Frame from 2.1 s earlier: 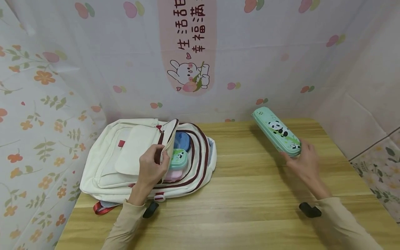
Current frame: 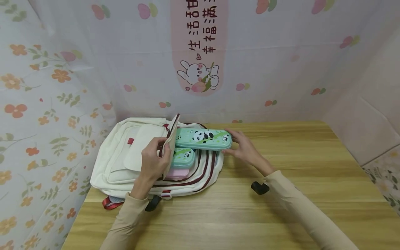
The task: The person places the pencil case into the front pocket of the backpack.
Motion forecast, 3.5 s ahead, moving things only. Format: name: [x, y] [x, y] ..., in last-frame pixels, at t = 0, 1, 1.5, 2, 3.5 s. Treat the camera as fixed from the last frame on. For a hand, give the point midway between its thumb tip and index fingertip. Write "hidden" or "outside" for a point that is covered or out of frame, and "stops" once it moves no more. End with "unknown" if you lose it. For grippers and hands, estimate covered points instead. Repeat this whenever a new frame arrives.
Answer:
mint green panda pencil case: [201, 138] [194, 136] [192, 135] [191, 137] hidden
left hand: [169, 142] [173, 141] [177, 143] [179, 144] [197, 154]
right hand: [226, 140] [220, 137] [217, 137] [205, 139] [206, 140]

